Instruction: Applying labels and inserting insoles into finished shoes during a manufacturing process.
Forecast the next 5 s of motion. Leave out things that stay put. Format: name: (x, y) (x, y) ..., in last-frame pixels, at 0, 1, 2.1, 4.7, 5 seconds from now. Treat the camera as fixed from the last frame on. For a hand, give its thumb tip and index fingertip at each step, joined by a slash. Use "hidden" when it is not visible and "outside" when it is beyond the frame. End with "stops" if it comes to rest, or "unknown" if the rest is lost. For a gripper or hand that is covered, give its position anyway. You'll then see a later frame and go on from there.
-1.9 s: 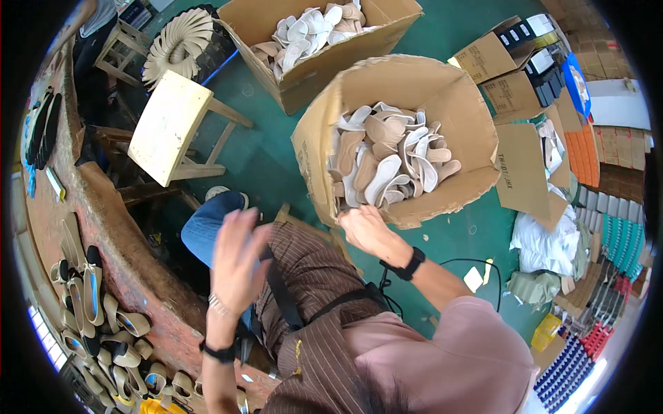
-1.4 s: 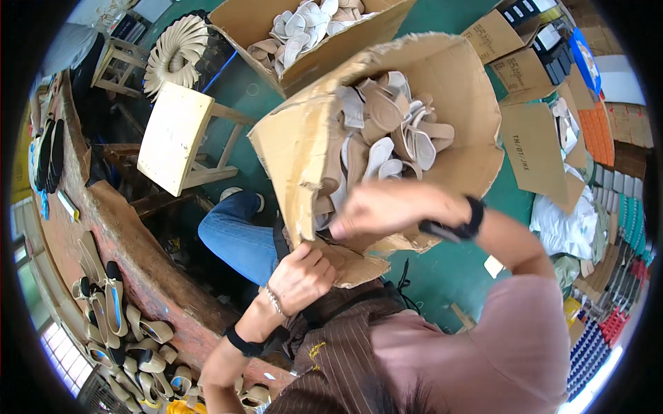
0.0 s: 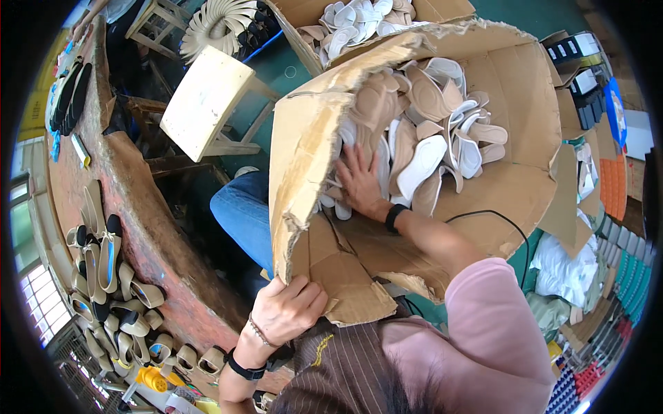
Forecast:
torn cardboard box of insoles: (412, 166) (408, 156) (395, 154) hidden hidden
bunch of beige and white insoles: hidden (389, 142) (386, 158) (143, 357) (143, 350)
left hand: (310, 299)/(315, 292) (315, 294)/(312, 297) (295, 265)/(296, 259) (293, 354)/(285, 360) (290, 359)/(282, 364)
right hand: (339, 190)/(336, 162) (392, 150)/(407, 112) (397, 155)/(404, 146) (139, 360)/(137, 348) (126, 348)/(121, 337)

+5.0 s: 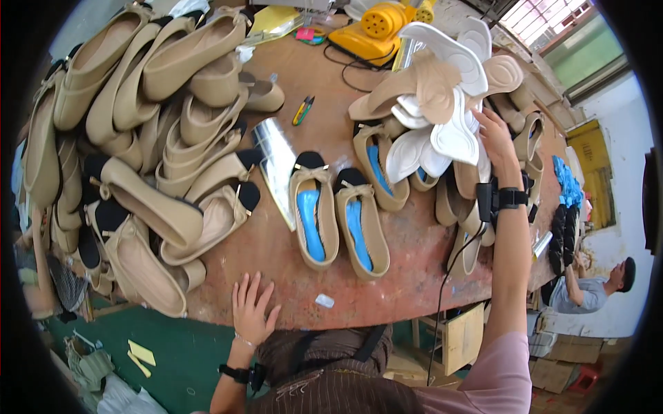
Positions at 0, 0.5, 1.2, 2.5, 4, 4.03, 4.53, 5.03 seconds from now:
bunch of beige and white insoles: (437, 101) (426, 115) (344, 148) (389, 142) (375, 130) stops
beige shoe with black toe and bow: (360, 226) (360, 226) (327, 242) (339, 253) (321, 280) (319, 288) (316, 297) (312, 299)
beige shoe with black toe and bow: (313, 211) (313, 211) (257, 208) hidden (284, 207) stops
beige insole with white underside: hidden hidden hidden (416, 287) (439, 309) (437, 307) (339, 301) (330, 301)
left hand: (276, 308)/(271, 286) (381, 289)/(384, 263) (333, 273)/(285, 220) (390, 223)/(398, 209) (277, 304)/(281, 302) (276, 308)/(280, 306) (300, 325)/(260, 291) (303, 331)/(254, 295)
right hand: (475, 110)/(474, 107) (465, 204)/(465, 197) (402, 185)/(409, 182) (414, 292)/(407, 283) (460, 295)/(449, 276) (448, 297)/(442, 279) (304, 318)/(297, 306) (297, 317)/(288, 304)

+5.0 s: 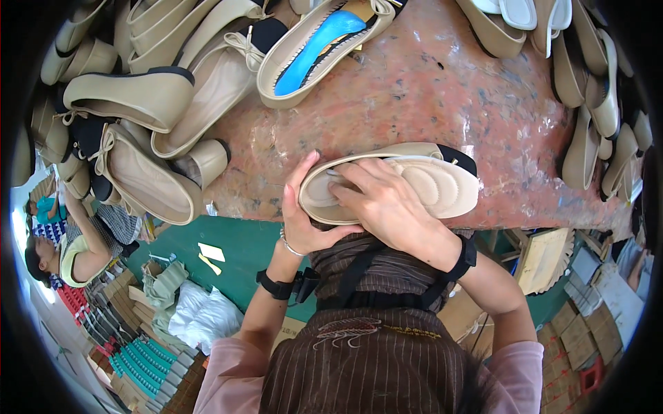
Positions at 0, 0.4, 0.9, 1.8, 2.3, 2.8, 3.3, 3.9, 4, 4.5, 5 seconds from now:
beige shoe with black toe and bow: (378, 184) (384, 186) (406, 174) (428, 159) (427, 153) (425, 156) (283, 179) (273, 183) stops
beige shoe with black toe and bow: (323, 47) (323, 47) (323, 47) (323, 47) (323, 47) (323, 47) (323, 47) (342, 29) (335, 29) (414, 201) (406, 198)
beige insole with white underside: (404, 188) (404, 183) (419, 165) (425, 168) hidden hidden hidden hidden hidden hidden hidden
beige insole with white underside: hidden hidden hidden hidden hidden outside outside hidden (623, 210) (543, 231) (432, 200)
left hand: (362, 229)/(281, 181) (345, 220)/(331, 170) (368, 221)/(356, 195) (403, 242)/(404, 209) (406, 238)/(403, 213) (407, 240)/(409, 208) (255, 248)/(263, 232) (305, 92)/(289, 75) (304, 87)/(292, 73) (337, 232)/(339, 233) (368, 235)/(312, 194)
right hand: (354, 210)/(341, 190) (349, 216)/(324, 199) (413, 182)/(400, 167) (428, 173)/(424, 148) (424, 159)/(438, 118) (422, 138)/(426, 124) outside unknown

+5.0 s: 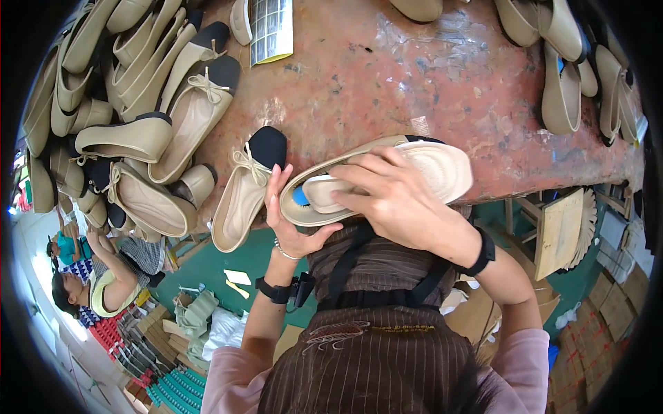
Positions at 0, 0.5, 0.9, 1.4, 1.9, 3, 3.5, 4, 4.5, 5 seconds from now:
bunch of beige and white insoles: outside outside outside outside outside outside outside outside outside (306, 11)
beige shoe with black toe and bow: (357, 181) (350, 182) (351, 185) (358, 182) (396, 152) (389, 149) (240, 191) (231, 176) (181, 174) (181, 174)
beige insole with white underside: (394, 180) (379, 185) (380, 180) (371, 170) (399, 166) hidden (245, 195) (237, 185) (215, 171) (215, 171)
beige insole with white underside: hidden hidden hidden hidden hidden outside outside (443, 4) (356, 176) (384, 124)
left hand: (344, 227)/(271, 192) (347, 235)/(265, 199) (320, 214)/(310, 180) (357, 219)/(330, 186) (386, 232)/(388, 196) (394, 235)/(390, 207) (240, 243)/(230, 239) (255, 233)/(238, 231) (328, 60)/(366, 75) (275, 26)/(333, 22)
right hand: (365, 208)/(347, 193) (339, 213)/(324, 194) (337, 221)/(312, 209) (396, 152)/(388, 134) (405, 181)/(400, 166) (398, 139)/(404, 131) outside (462, 45)/(456, 21) (378, 211)/(373, 162) (444, 197)/(396, 135)

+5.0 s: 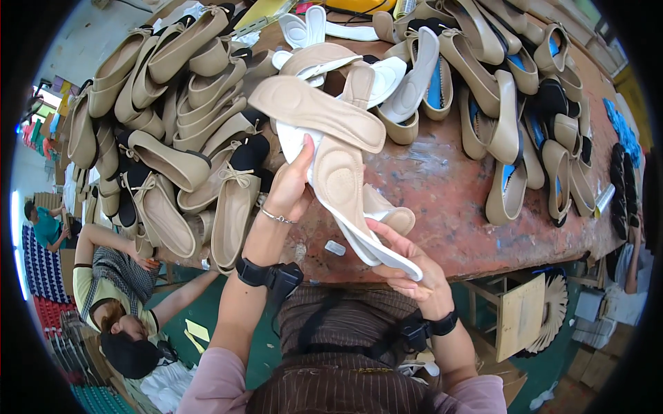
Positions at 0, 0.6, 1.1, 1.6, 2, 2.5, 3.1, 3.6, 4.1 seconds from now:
bunch of beige and white insoles: (326, 129) (339, 110) (335, 96) (335, 96) (335, 96) (359, 76) (334, 83) (312, 87) (287, 150)
beige shoe with black toe and bow: (398, 119) (398, 119) (398, 119) (398, 119) (398, 119) (398, 119) (398, 119) (398, 119) (393, 93)
beige insole with white underside: (357, 212) (360, 215) (366, 238) (432, 234) (463, 244) (460, 259) (433, 311) (408, 312) (390, 284)
beige insole with white underside: hidden hidden (353, 188) (328, 226) (281, 155) (270, 149) stops
left hand: (306, 134)/(340, 138) (342, 196)/(353, 174) (348, 254)/(327, 190) (253, 259)/(316, 198) (230, 151)/(241, 103) (361, 112)/(367, 60) (391, 93)/(380, 72) (291, 95)/(287, 87) (402, 124)/(391, 106)
right hand: (391, 262)/(365, 221) (374, 256)/(371, 220) (395, 254)/(380, 226) (484, 222)/(483, 202) (537, 256)/(538, 241) (507, 257)/(502, 251) (457, 269)/(451, 262) (410, 285)/(402, 271) (393, 243)/(368, 244)

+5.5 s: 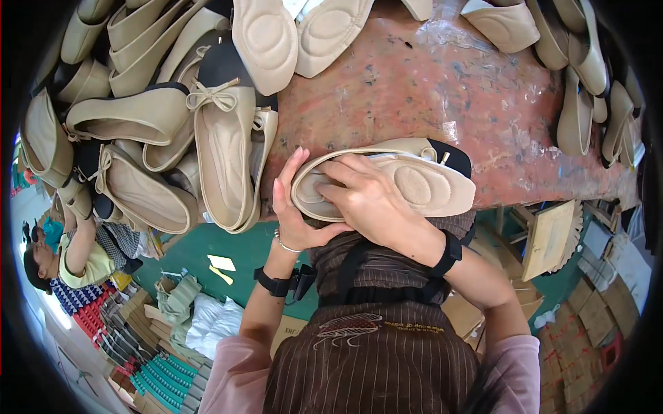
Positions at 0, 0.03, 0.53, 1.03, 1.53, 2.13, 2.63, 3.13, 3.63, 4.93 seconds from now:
beige shoe with black toe and bow: (375, 180) (373, 180) (376, 180) (412, 169) (415, 144) (417, 142) (412, 143) (276, 133) (220, 132) (224, 174)
beige insole with white underside: (399, 186) (396, 186) (389, 185) (421, 160) (410, 152) (418, 139) (372, 153) (257, 192) (214, 166) (223, 204)
curled beige and white insole: (502, 25) (502, 25) (502, 25) (502, 25) (502, 25) (502, 25) (502, 25) (502, 25) (503, 68) (540, 254)
left hand: (355, 227)/(274, 176) (355, 228)/(274, 175) (321, 196)/(318, 174) (395, 235)/(386, 201) (405, 233)/(397, 203) (395, 230)/(398, 201) (404, 229)/(402, 200) (296, 260)/(276, 244) (246, 210)/(225, 209) (605, 64)/(584, 47)
right hand: (338, 209)/(324, 190) (339, 208)/(325, 189) (343, 206)/(324, 189) (473, 96)/(481, 68) (415, 145)/(411, 117) (415, 164)/(428, 122) (409, 138)/(412, 117) (531, 72)/(521, 54) (521, 62)/(514, 49) (573, 229)/(564, 200)

